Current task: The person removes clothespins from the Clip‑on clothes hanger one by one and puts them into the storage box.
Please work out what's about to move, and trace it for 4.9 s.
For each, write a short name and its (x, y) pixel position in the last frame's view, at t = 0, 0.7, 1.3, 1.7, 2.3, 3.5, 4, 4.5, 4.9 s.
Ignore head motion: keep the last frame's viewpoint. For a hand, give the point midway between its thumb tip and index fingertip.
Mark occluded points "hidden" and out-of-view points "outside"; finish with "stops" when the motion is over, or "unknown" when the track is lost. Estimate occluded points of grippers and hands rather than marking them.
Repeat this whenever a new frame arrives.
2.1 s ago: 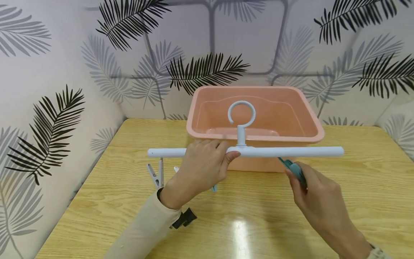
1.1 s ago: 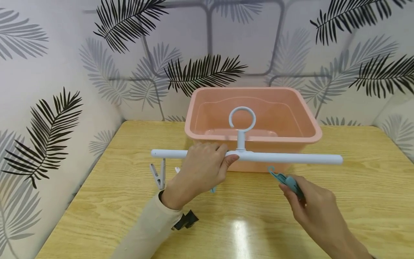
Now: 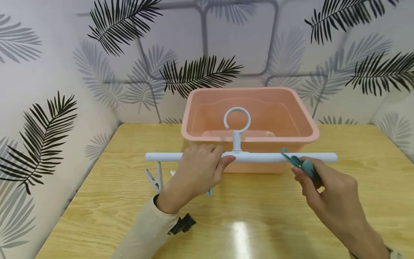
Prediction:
light blue clip-on hanger: (237, 155) (239, 157) (238, 157) (239, 158) (241, 163) (241, 165) (241, 166) (242, 167) (243, 163)
dark teal clothespin: (305, 166) (305, 131) (289, 117) (281, 100) (257, 96) (247, 99) (241, 115) (242, 128) (242, 141)
light teal clothespin: (210, 192) (211, 193) (210, 192) (211, 193) (213, 197) (212, 200) (211, 201) (213, 201) (215, 198)
left hand: (224, 159) (225, 160) (224, 160) (225, 162) (227, 165) (226, 167) (227, 168) (226, 168) (228, 165)
right hand: (290, 166) (297, 137) (287, 126) (279, 109) (258, 105) (248, 109) (249, 119) (248, 116) (250, 104)

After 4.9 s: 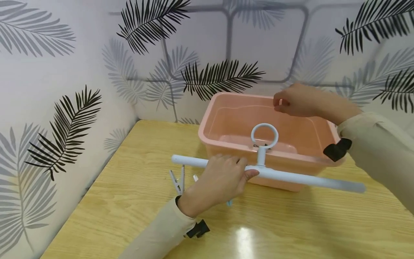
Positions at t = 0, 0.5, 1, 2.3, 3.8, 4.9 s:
light blue clip-on hanger: (261, 170) (257, 172) (258, 174) (267, 165) (284, 143) (278, 149)
light teal clothespin: (230, 203) (227, 204) (226, 206) (235, 205) (245, 166) (232, 164)
white clothespin: (195, 178) (192, 180) (192, 181) (195, 180) (220, 161) (201, 160)
gray clothespin: (179, 183) (175, 186) (174, 185) (173, 186) (191, 155) (185, 167)
left hand: (245, 171) (242, 173) (243, 173) (249, 167) (254, 175) (241, 166)
right hand: (271, 111) (270, 150) (271, 159) (289, 166) (308, 143) (299, 150)

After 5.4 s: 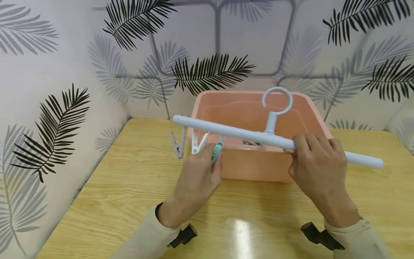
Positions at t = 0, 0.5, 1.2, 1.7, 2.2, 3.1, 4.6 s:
light blue clip-on hanger: (269, 138) (270, 140) (274, 145) (277, 147) (282, 148) stops
light teal clothespin: (217, 151) (225, 158) (215, 130) (207, 106) (210, 94) (226, 117) hidden
white clothespin: (197, 145) (200, 151) (207, 167) (209, 167) (213, 172) stops
gray clothespin: (179, 146) (182, 155) (188, 162) (192, 167) (196, 172) stops
left hand: (222, 157) (231, 154) (219, 135) (217, 109) (212, 104) (224, 122) (214, 119)
right hand: (288, 143) (289, 141) (293, 145) (295, 146) (301, 146) stops

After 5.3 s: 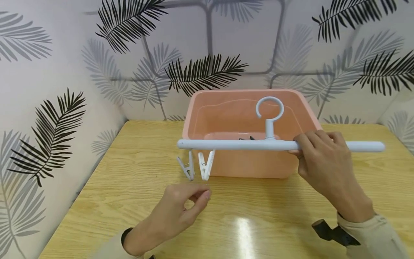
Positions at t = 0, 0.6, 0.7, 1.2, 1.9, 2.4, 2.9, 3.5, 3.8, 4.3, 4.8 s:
light blue clip-on hanger: (270, 144) (265, 144) (266, 144) (263, 147) (271, 147) (269, 149) (276, 142) (269, 152) (272, 157) (278, 161) (280, 161)
white clothespin: (205, 167) (201, 165) (202, 164) (203, 167) (208, 169) (201, 167) (203, 166) (210, 181) (204, 179) (199, 166) (200, 156)
gray clothespin: (188, 168) (182, 167) (182, 165) (178, 170) (176, 170) (173, 168) (177, 143) (165, 172) (172, 172) hidden hidden
left hand: (212, 188) (210, 167) (210, 163) (217, 162) (222, 163) (211, 168) (204, 167) (214, 180) (210, 175) (206, 164) (206, 155)
right hand: (289, 144) (283, 144) (284, 144) (282, 147) (290, 147) (289, 150) (295, 147) (289, 151) (292, 156) (297, 161) (300, 161)

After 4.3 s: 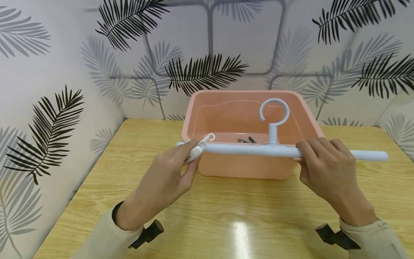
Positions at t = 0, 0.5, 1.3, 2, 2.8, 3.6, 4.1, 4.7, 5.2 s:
light blue clip-on hanger: (273, 149) (275, 150) (277, 150) stops
white clothespin: (196, 151) (197, 142) (198, 123) (198, 113) (207, 119) hidden hidden hidden hidden
left hand: (202, 149) (202, 141) (203, 125) (201, 121) (210, 126) (219, 124) (209, 122) (196, 131) (194, 149)
right hand: (291, 149) (294, 149) (297, 149) (298, 150) stops

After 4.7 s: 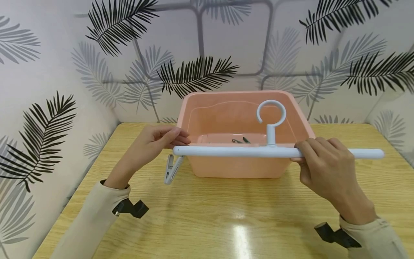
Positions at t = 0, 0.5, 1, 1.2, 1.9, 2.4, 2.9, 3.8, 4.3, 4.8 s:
gray clothespin: (171, 170) (170, 171) (172, 170) (173, 169) (172, 166) (168, 162) (168, 161) (172, 166) (170, 164) (172, 159)
left hand: (188, 134) (186, 152) (187, 161) (184, 160) (185, 161) (182, 165) (181, 160) (184, 163) (184, 161) (186, 156)

